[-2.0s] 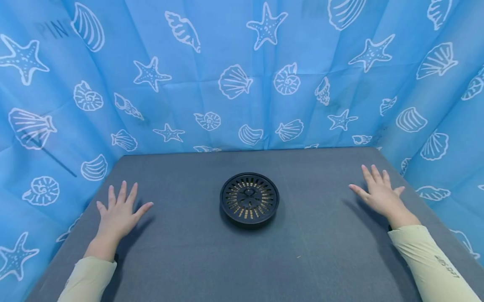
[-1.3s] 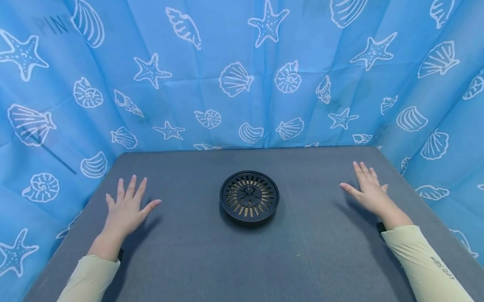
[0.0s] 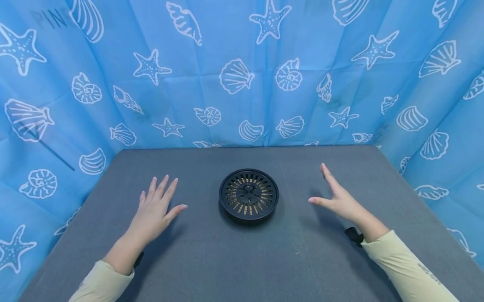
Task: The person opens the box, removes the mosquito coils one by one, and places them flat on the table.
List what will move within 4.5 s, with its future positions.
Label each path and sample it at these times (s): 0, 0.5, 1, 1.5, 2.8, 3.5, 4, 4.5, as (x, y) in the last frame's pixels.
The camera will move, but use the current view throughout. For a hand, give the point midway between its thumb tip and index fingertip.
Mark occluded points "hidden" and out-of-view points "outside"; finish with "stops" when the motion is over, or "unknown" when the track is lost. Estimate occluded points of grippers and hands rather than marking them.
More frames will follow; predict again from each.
right hand: (320, 181) (309, 185) (295, 193) (285, 198) (274, 200) stops

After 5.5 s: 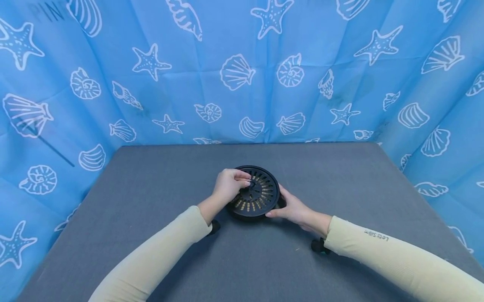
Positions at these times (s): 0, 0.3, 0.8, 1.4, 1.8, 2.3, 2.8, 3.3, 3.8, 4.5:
black slotted round lid: (252, 190) (252, 191) (252, 190) (252, 190) (252, 190) (252, 191) (252, 191) (253, 190) (248, 187) (223, 188)
left hand: (255, 180) (255, 180) (255, 179) (255, 180) (255, 180) (255, 180) (255, 181) (256, 178) (248, 175) (224, 176)

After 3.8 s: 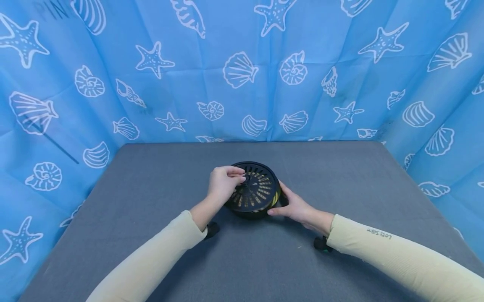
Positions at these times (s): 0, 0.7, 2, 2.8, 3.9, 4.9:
black slotted round lid: (250, 186) (225, 187) (186, 189) (170, 193) (161, 195) (158, 201)
left hand: (250, 174) (226, 174) (185, 179) (171, 184) (161, 184) (158, 192)

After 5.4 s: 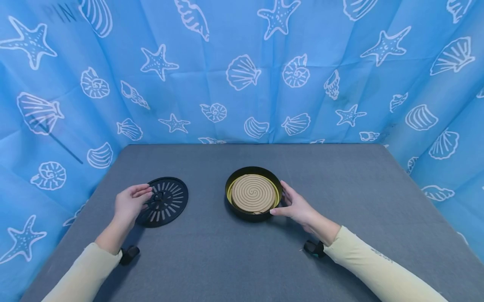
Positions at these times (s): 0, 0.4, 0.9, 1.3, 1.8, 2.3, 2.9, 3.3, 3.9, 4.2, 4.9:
left hand: (154, 187) (165, 180) (205, 184) (225, 184) (231, 183) (233, 186) unknown
right hand: (281, 194) (285, 190) (288, 178) (283, 174) (280, 172) (275, 174) unknown

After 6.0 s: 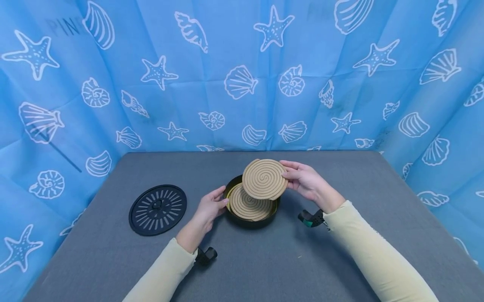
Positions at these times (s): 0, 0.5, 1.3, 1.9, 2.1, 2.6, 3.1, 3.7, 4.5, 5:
tan spiral mosquito coil: (264, 179) (278, 170) (286, 163) (287, 163) (287, 164) (286, 167) (286, 170) stops
right hand: (287, 167) (301, 160) (309, 158) (310, 159) (309, 160) (307, 164) (312, 167) (320, 168) (312, 168) (294, 170)

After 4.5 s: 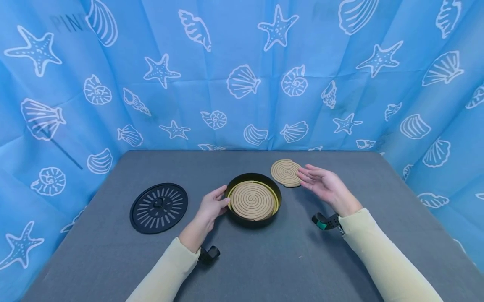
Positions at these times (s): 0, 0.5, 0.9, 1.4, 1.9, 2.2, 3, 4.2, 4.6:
right hand: (314, 168) (296, 171) (283, 174) (277, 176) (274, 176) unknown

